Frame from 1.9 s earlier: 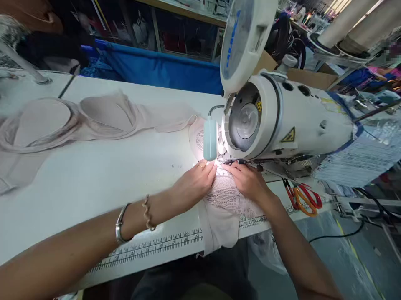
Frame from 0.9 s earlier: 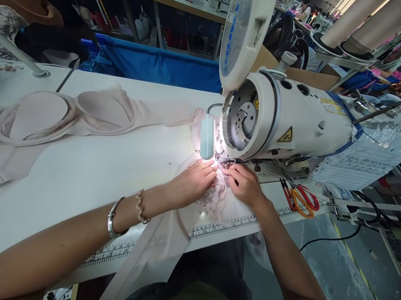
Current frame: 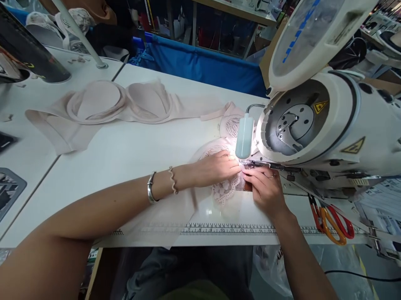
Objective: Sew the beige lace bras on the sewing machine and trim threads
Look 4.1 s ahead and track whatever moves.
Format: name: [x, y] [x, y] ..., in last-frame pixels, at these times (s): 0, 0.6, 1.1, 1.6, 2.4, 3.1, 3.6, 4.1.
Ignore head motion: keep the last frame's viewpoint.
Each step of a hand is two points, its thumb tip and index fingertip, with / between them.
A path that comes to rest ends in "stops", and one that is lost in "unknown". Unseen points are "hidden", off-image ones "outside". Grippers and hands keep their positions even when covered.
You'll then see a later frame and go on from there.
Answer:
beige lace bra: [224, 163] [228, 161] [226, 153] [225, 148] [223, 146] [217, 129] [226, 117] [226, 117]
beige lace bra: [122, 104] [122, 104] [122, 104] [122, 104] [122, 104] [122, 104] [124, 100] [103, 165]
left hand: [233, 166]/[229, 176] [231, 165]/[236, 174] [232, 166]/[239, 174] [235, 174]/[231, 173] [231, 166]/[236, 173] [222, 150]/[223, 150] [93, 122]/[101, 119] [101, 163]/[91, 161]
right hand: [252, 177]/[240, 176] [252, 177]/[239, 174] [252, 177]/[239, 176] [255, 177]/[241, 176] [255, 176]/[242, 177] [254, 177]/[241, 175] [263, 203]/[251, 203] [250, 217]/[234, 220]

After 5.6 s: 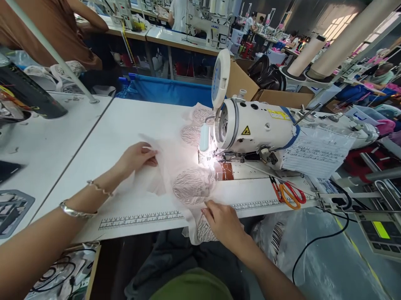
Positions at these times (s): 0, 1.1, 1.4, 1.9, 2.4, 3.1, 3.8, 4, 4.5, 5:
beige lace bra: [194, 196] [214, 193] [213, 192] [213, 193] [214, 192] [216, 195] stops
right hand: [205, 208]/[206, 214] [217, 165]/[218, 169] [215, 164]/[213, 168] [216, 164]/[213, 167] [219, 163]/[217, 167] [218, 165]/[220, 171] [217, 165]/[216, 170] [217, 166]/[214, 168] [218, 167]/[214, 164] [220, 169]/[215, 167]

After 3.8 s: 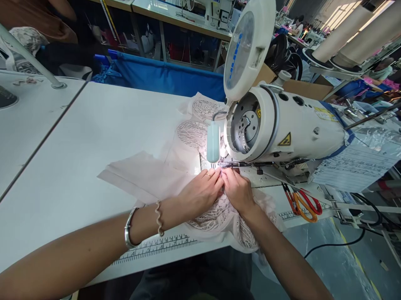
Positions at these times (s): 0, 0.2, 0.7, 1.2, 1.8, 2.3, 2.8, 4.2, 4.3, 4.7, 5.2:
beige lace bra: [226, 212] [225, 212] [226, 213] [226, 214] [222, 205] [221, 207] [221, 199] [222, 189] [222, 189] [224, 188] [223, 183]
left hand: [222, 187]/[221, 184] [222, 187]/[222, 179] [221, 188]/[220, 174] [213, 195]/[223, 186] [210, 177]/[214, 185] unknown
right hand: [225, 173]/[222, 178] [224, 174]/[219, 175] [225, 175]/[219, 169] [228, 178]/[221, 175] [222, 170]/[220, 174] [229, 195]/[234, 205] [232, 181]/[222, 170] [233, 176]/[226, 173] [230, 185]/[233, 179] [242, 184]/[227, 179] [239, 179]/[224, 175]

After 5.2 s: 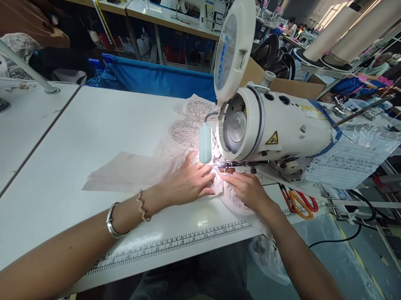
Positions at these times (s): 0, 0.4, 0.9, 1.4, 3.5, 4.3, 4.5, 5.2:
beige lace bra: [189, 122] [189, 122] hidden hidden outside hidden hidden hidden
red thread snips with black blades: [285, 197] [285, 197] [293, 197] [289, 207] [156, 276] outside outside outside
left hand: [216, 190]/[211, 178] [214, 181]/[210, 171] unknown
right hand: [235, 179]/[219, 175] [229, 174]/[217, 171] [287, 194]/[281, 192] [287, 204]/[284, 206] [149, 287]/[172, 274] outside outside outside/[253, 295]

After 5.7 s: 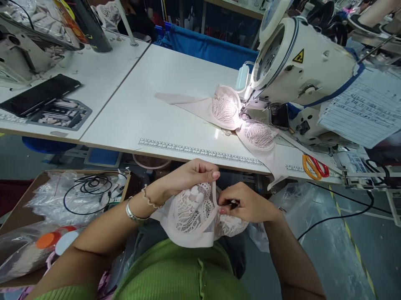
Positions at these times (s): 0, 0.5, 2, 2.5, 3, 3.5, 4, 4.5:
beige lace bra: [204, 215] [224, 202] [206, 187] [210, 198] [213, 203] [215, 197] [216, 197] [219, 199]
red thread snips with black blades: [232, 204] [244, 200] [250, 191] [262, 194] [237, 196] [242, 193] stops
left hand: [225, 173]/[202, 180] [219, 202]/[225, 193] [186, 172]/[187, 172] [195, 185]/[194, 181] [218, 196]/[209, 203] [215, 188]/[207, 197] [218, 187]/[202, 195] [227, 190]/[219, 195]
right hand: [221, 210]/[225, 213] [224, 199]/[220, 202] [237, 184]/[237, 183] [241, 198]/[246, 204] [220, 194]/[225, 194] [227, 193]/[229, 195] [229, 185]/[237, 191] [228, 183]/[233, 185]

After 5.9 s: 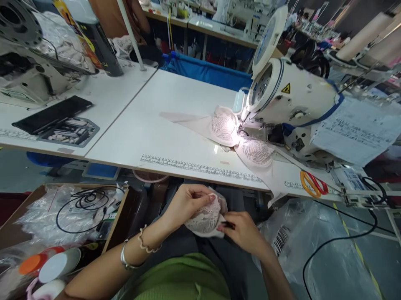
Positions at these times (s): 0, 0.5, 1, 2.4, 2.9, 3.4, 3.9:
beige lace bra: [207, 217] [235, 215] [209, 214] [212, 188] stops
red thread snips with black blades: [228, 224] hidden hidden [250, 151] [246, 151] [247, 148] [246, 151]
left hand: [215, 195]/[214, 200] [225, 248]/[226, 230] [203, 211]/[206, 209] [225, 139]/[233, 142] [226, 133]/[233, 139] [236, 147]/[233, 147] [231, 139]/[234, 143]

